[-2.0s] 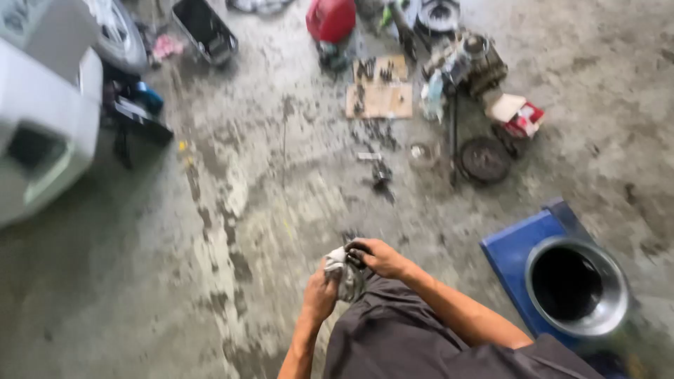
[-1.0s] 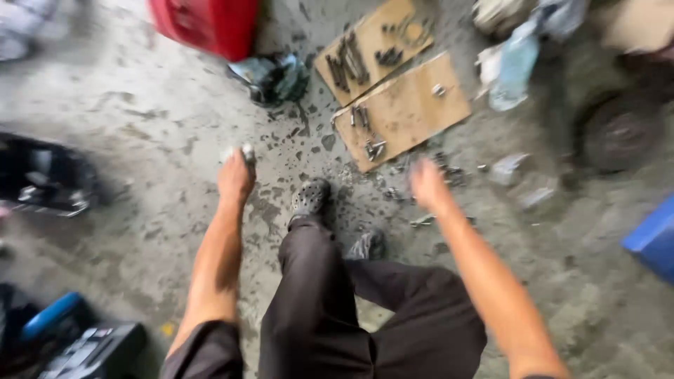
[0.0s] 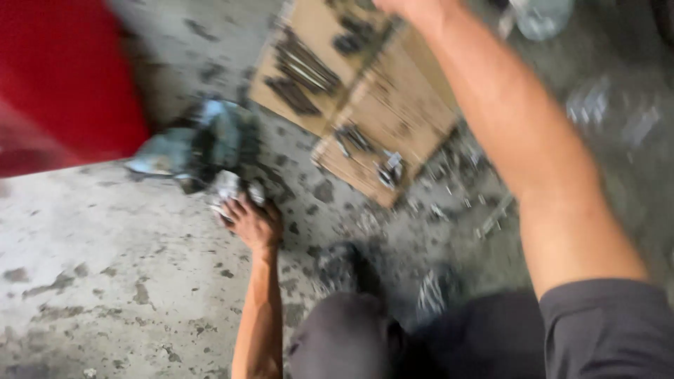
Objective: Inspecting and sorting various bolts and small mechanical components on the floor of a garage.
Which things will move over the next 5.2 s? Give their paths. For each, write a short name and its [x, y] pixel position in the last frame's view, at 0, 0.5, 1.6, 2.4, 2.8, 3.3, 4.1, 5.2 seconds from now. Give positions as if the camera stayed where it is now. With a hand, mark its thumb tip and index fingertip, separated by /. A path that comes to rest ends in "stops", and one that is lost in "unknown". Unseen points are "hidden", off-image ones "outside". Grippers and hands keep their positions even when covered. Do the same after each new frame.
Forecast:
white rag: [232, 192] [224, 202] [276, 290] stops
ribbed black rubber boot: hidden [546, 235] [546, 235] [546, 235] [547, 234] [492, 240] [466, 255] [466, 255]
long dark bolt: hidden hidden hidden hidden hidden hidden [536, 218] [520, 236]
left hand: [265, 199]/[239, 186] [255, 230]/[232, 213] [442, 186]/[450, 171] [425, 227]/[442, 206] [422, 249]/[433, 220] [389, 271]/[395, 249] [397, 281]/[402, 259] [396, 281]/[399, 258]

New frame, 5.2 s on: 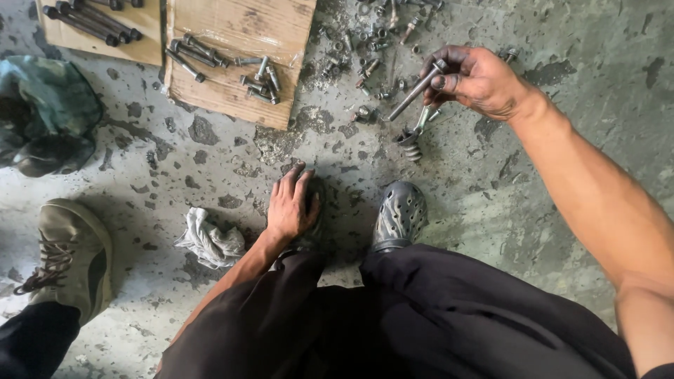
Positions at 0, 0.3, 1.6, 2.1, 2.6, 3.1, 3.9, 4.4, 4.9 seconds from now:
white rag: [213, 238] [213, 238] [213, 238] [213, 238] [204, 230] [301, 170] [237, 221] [265, 204] [257, 195]
long dark bolt: [417, 91] [417, 92] [337, 150] [329, 143] [329, 143] [371, 162] [443, 196] [530, 83] [513, 83]
left hand: [316, 195]/[308, 168] [316, 195]/[309, 169] [310, 201]/[304, 178] [290, 208]/[287, 189] [228, 252]/[209, 237] [307, 206]/[296, 169] [240, 231]/[233, 217] [271, 217]/[257, 204] [271, 204]/[254, 195]
right hand: [439, 84]/[426, 74] [436, 86]/[424, 77] [350, 143]/[350, 121] [390, 154]/[390, 143] [360, 142]/[336, 128] [322, 193]/[321, 185] [439, 198]/[442, 199] [518, 94]/[518, 100] [492, 108]/[520, 78]

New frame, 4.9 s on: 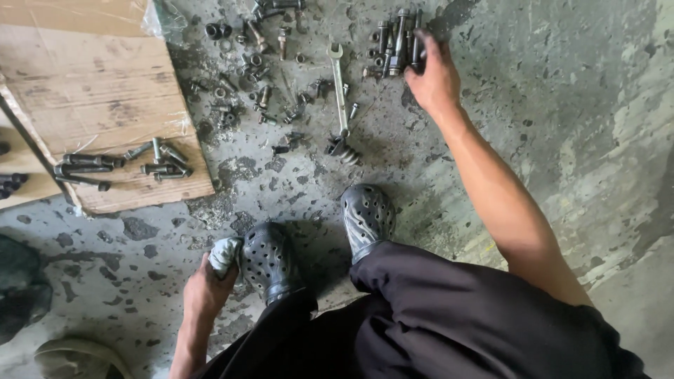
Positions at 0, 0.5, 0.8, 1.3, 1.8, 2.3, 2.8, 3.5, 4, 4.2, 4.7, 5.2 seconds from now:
white rag: [223, 256] [225, 253] [227, 255] [231, 251] [229, 252] [228, 251] [231, 250] [232, 248] [219, 247] [194, 261] stops
long dark bolt: [417, 42] [416, 34] [425, 35] [411, 34] [376, 63] [377, 61] [389, 69] [380, 71] [396, 124] [365, 145] [299, 192] [296, 207]
thick bolt with nut: [398, 46] [398, 46] [398, 46] [398, 46] [363, 63] [364, 69] [368, 66] [368, 67] [387, 80] [288, 210] [268, 233] [294, 236]
left hand: [235, 264]/[218, 260] [235, 267]/[214, 255] [236, 268]/[215, 260] [237, 266]/[215, 256] [235, 268]/[214, 260] [235, 269]/[213, 260] [239, 265]/[216, 255] [240, 263]/[218, 253] [237, 254]/[196, 235] [259, 244]/[257, 211] [257, 233]/[278, 224] [297, 252]/[311, 240]
right hand: [410, 73]/[423, 31] [406, 48]/[424, 23] [416, 43]/[451, 18] [405, 43]/[427, 13] [369, 73]/[375, 45] [373, 70]/[373, 46] [389, 65]/[391, 46] [363, 85]/[379, 74] [394, 113]/[389, 106] [316, 222]/[299, 200] [304, 207]/[298, 200] [296, 221]/[294, 211]

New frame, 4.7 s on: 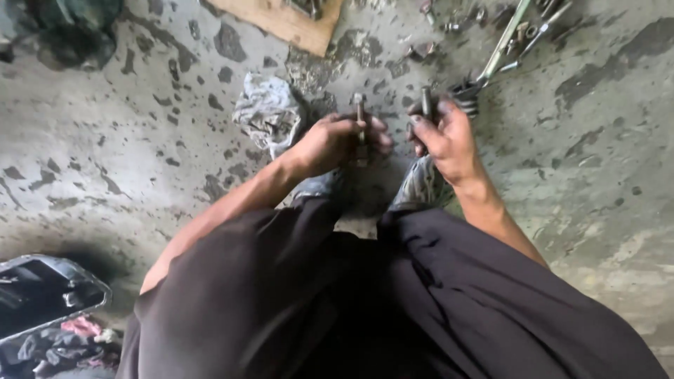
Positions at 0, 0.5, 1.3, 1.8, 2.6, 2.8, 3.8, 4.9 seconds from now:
long dark bolt: [427, 105] [419, 118] [447, 106] [446, 105] [425, 123] [424, 125] [457, 121] [381, 121]
thick bolt with nut: [360, 128] [388, 146] [391, 113] [397, 115] [404, 145] [401, 124] [404, 121] [366, 124]
left hand: [357, 120]/[380, 124] [389, 161]/[403, 160] [358, 125]/[380, 81] [368, 128]/[384, 89] [389, 159]/[409, 124] [385, 145]/[403, 105] [368, 129]/[380, 108] [364, 96]/[378, 84]
right hand: [414, 124]/[411, 114] [404, 132]/[403, 122] [431, 118]/[427, 105] [437, 121]/[426, 112] [429, 125]/[410, 137] [431, 126]/[410, 140] [438, 135]/[430, 131] [405, 156]/[396, 104]

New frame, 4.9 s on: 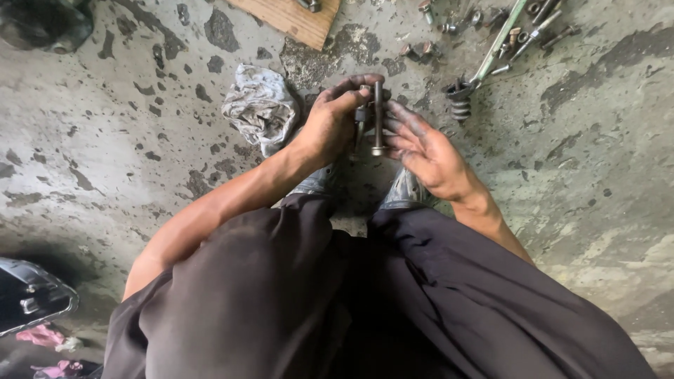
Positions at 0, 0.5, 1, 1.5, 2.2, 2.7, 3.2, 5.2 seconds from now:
long dark bolt: [378, 118] [381, 116] [380, 121] [376, 120] [336, 108] [376, 116] [415, 133] hidden
thick bolt with nut: [361, 121] [366, 124] [366, 129] [365, 136] [328, 115] [363, 118] [333, 78] hidden
left hand: [362, 92]/[376, 81] [364, 104]/[386, 75] [360, 110]/[390, 82] [365, 105]/[388, 83] [336, 82]/[343, 71] [371, 76]/[379, 81] [343, 81]/[329, 54] [262, 70]/[226, 34]
right hand: [401, 154]/[394, 102] [394, 143]/[390, 110] [398, 133]/[388, 110] [398, 140]/[388, 110] [392, 147]/[384, 139] [379, 137]/[361, 139] [415, 125]/[404, 123] outside

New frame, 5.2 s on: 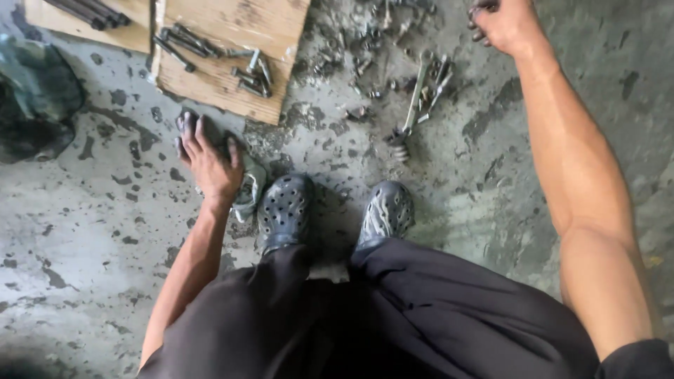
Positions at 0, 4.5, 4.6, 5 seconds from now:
left hand: [231, 141]/[198, 117] [346, 141]/[360, 110] [361, 131]/[378, 104] [361, 131]/[361, 118]

